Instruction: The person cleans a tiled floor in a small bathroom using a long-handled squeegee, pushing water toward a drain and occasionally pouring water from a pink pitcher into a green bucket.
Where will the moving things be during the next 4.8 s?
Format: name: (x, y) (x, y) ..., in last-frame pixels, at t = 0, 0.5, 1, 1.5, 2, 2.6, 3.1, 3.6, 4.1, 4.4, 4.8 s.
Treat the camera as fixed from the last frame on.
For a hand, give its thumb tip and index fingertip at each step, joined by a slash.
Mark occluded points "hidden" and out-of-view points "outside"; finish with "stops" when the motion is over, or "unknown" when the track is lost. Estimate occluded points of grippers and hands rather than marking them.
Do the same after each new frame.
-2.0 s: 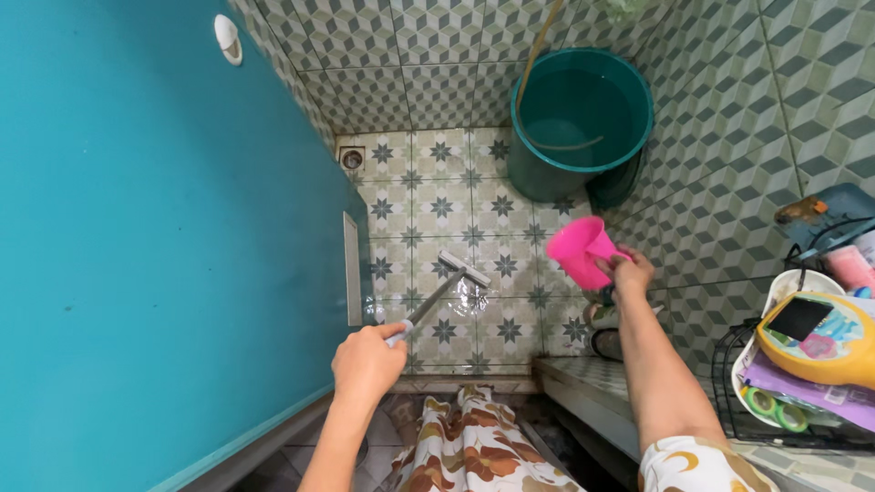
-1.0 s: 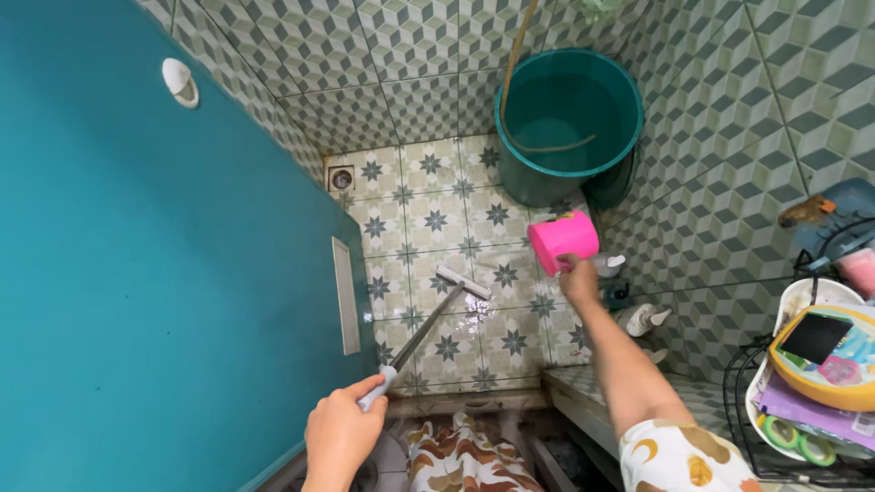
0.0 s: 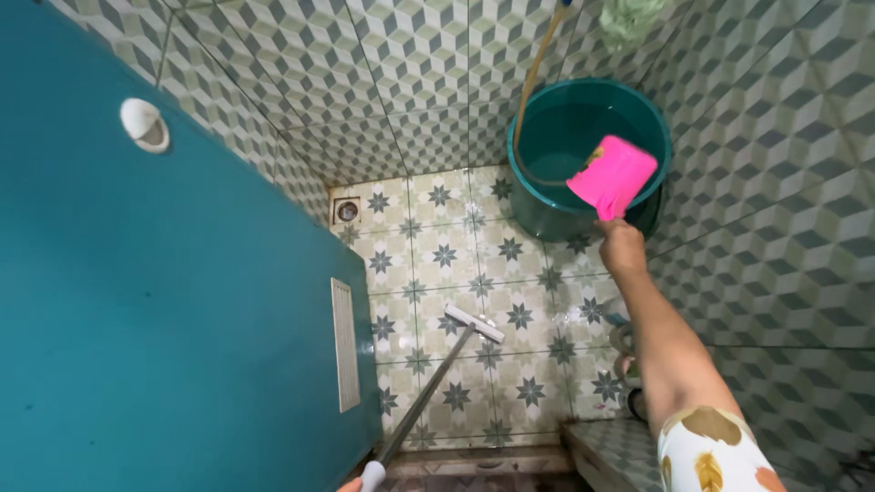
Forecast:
long-handled floor squeegee: hidden hidden (414, 398) (409, 447) outside (473, 484) outside outside outside (509, 479) outside
pink plastic water dipper: (612, 176) (577, 168) (614, 259) stops
right hand: (611, 234)/(597, 222) (591, 221)/(590, 213) (547, 289)/(545, 275) (436, 411)/(440, 404) outside outside outside outside outside outside outside

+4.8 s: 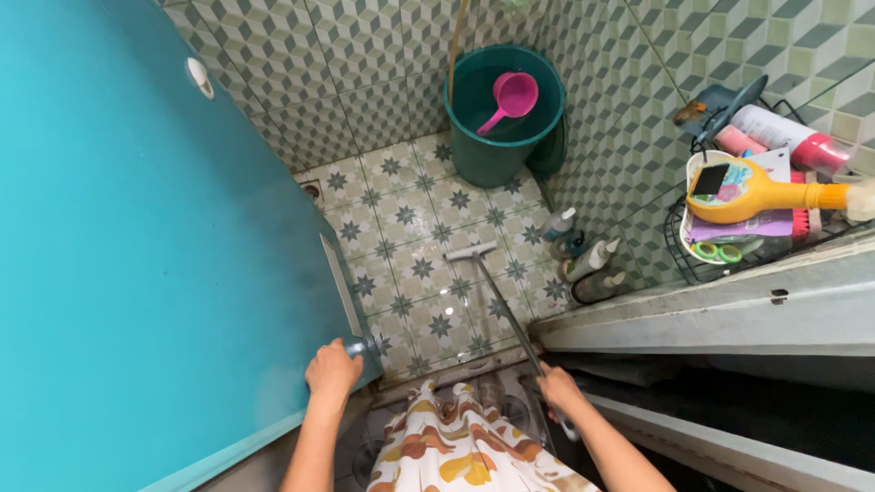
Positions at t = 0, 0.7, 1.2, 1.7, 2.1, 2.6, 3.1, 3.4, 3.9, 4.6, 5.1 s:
long-handled floor squeegee: (514, 323) (519, 312) (529, 300) (532, 286) (527, 355) (527, 351) (523, 323) (522, 279) (512, 310) (495, 323) (488, 300)
left hand: (358, 356)/(338, 341) (356, 355)/(334, 339) (354, 361)/(334, 344) (355, 363)/(335, 346) (356, 365)/(336, 347) (358, 374)/(339, 358) (359, 366)/(339, 348) (355, 368)/(336, 350) stops
right hand: (537, 375)/(539, 358) (528, 361)/(533, 349) (537, 352)/(542, 335) (532, 334)/(538, 323) (544, 427)/(548, 408) (534, 413)/(542, 396) (524, 377)/(532, 361) (521, 330)/(523, 317) (517, 377)/(524, 361) (510, 388)/(512, 373) (502, 363)/(507, 342)

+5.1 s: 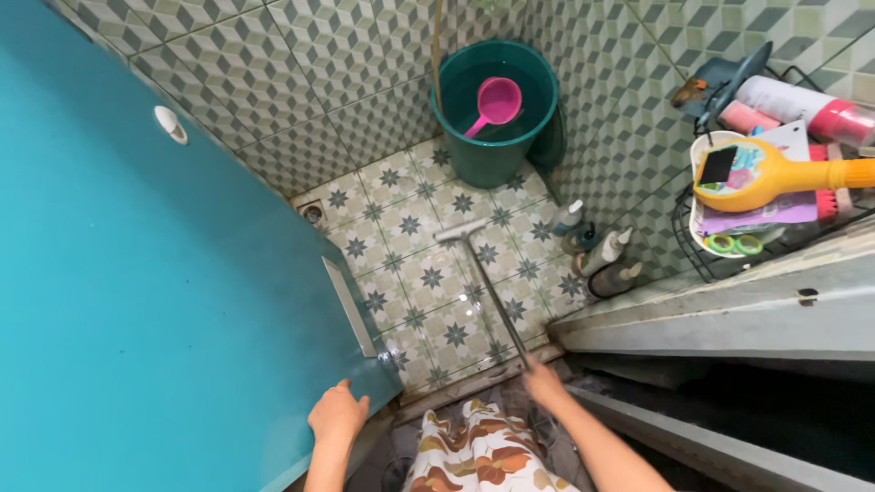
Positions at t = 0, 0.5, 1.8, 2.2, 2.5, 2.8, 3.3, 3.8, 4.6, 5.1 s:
long-handled floor squeegee: (499, 307) (490, 302) (479, 358) (451, 329) (470, 361) (441, 318) (451, 333) (451, 339) (428, 323) (438, 294)
left hand: (365, 397)/(344, 380) (368, 397)/(347, 382) (370, 386)/(352, 377) (368, 388)/(350, 379) (369, 387)/(352, 377) (368, 389)/(351, 380) (373, 384)/(354, 381) (369, 382)/(352, 376) (359, 369)/(339, 357) (358, 370)/(338, 360)
right hand: (520, 372)/(523, 349) (513, 367)/(511, 349) (537, 437)/(531, 407) (502, 401)/(495, 373) (540, 444)/(531, 415) (497, 382)/(487, 360) (515, 394)/(502, 371) (523, 400)/(510, 378) (478, 382)/(471, 360) (486, 352)/(482, 328)

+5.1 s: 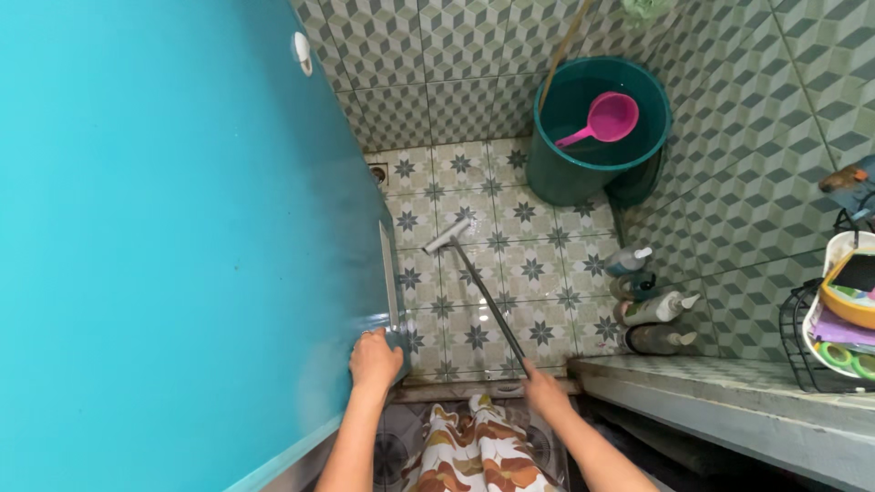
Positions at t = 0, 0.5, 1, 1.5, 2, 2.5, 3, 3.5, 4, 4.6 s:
long-handled floor squeegee: (491, 303) (504, 278) (523, 298) (535, 270) (546, 274) (538, 286) (529, 257) (517, 215) (527, 219) (530, 207)
right hand: (521, 378)/(522, 353) (514, 341)/(520, 316) (550, 377)/(552, 359) (550, 339)/(553, 321) (558, 349)/(566, 330) (559, 360)/(565, 341) (552, 324)/(555, 306) (532, 275)/(536, 261) (542, 290)/(548, 276) (545, 270)/(551, 257)

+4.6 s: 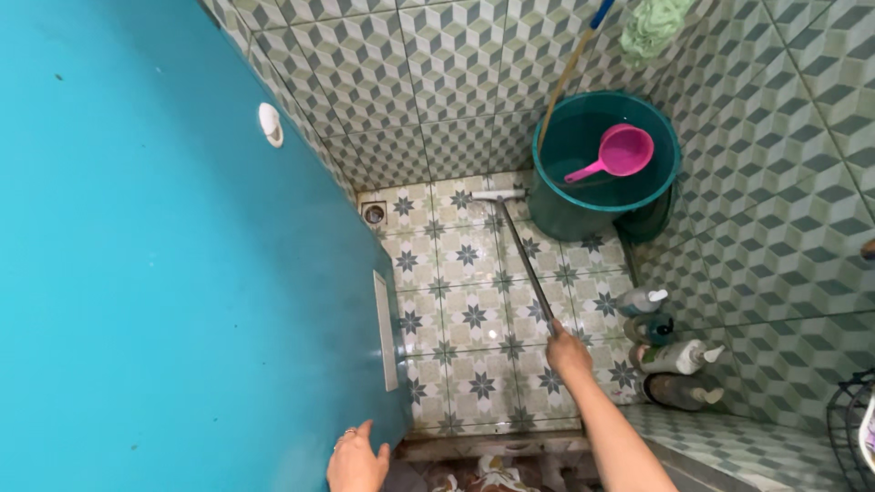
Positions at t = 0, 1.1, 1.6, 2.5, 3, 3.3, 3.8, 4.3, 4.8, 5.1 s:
long-handled floor squeegee: (528, 267) (497, 246) (469, 252) (444, 260) (429, 268) (422, 275) (401, 271) (407, 288) (416, 286) (428, 319)
left hand: (385, 449)/(365, 421) (390, 447)/(372, 421) (390, 446)/(372, 421) (393, 447)/(376, 425) (397, 448)/(380, 424) (399, 450)/(381, 425) (399, 458)/(381, 430) stops
right hand: (550, 337)/(555, 320) (519, 309)/(518, 289) (494, 314)/(492, 294) (471, 323)/(468, 300) (459, 333)/(454, 311) (452, 347)/(449, 321) (424, 332)/(422, 310) (430, 364)/(432, 334) (449, 363)/(448, 336) (457, 402)/(458, 370)

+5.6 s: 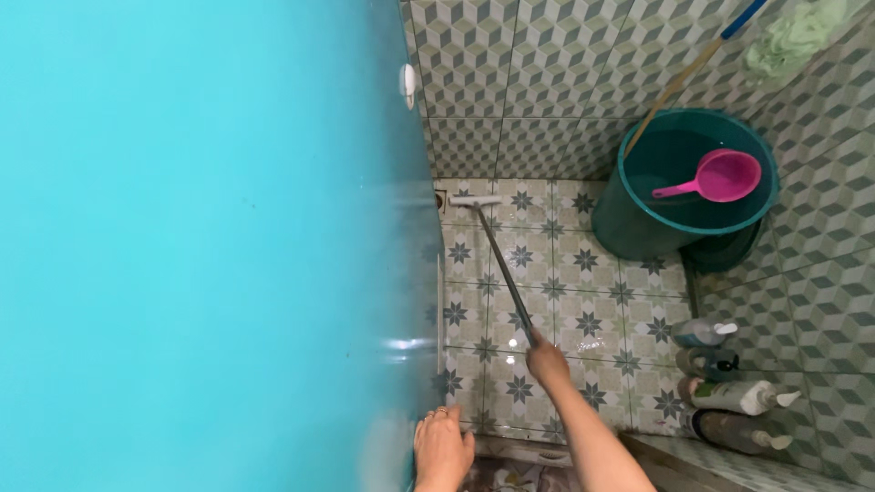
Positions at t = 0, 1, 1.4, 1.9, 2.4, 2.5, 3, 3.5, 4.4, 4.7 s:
long-handled floor squeegee: (507, 275) (551, 300) (572, 264) (597, 285) (607, 303) (613, 295) (622, 278) (625, 258) (621, 304) (616, 327)
left hand: (469, 434)/(455, 407) (465, 435)/(454, 407) (461, 435)/(452, 408) (459, 437)/(449, 408) (455, 437)/(445, 406) (455, 438)/(445, 408) (450, 440)/(442, 409) (455, 443)/(450, 414) (459, 449)/(455, 421) (462, 447)/(458, 418)
right hand: (528, 347)/(531, 322) (568, 383)/(575, 359) (586, 336)/(591, 317) (607, 366)/(617, 346) (613, 387)/(626, 365) (616, 371)/(628, 350) (627, 352)/(628, 333) (629, 323)/(630, 312) (627, 382)/(634, 361) (620, 414)/(630, 392)

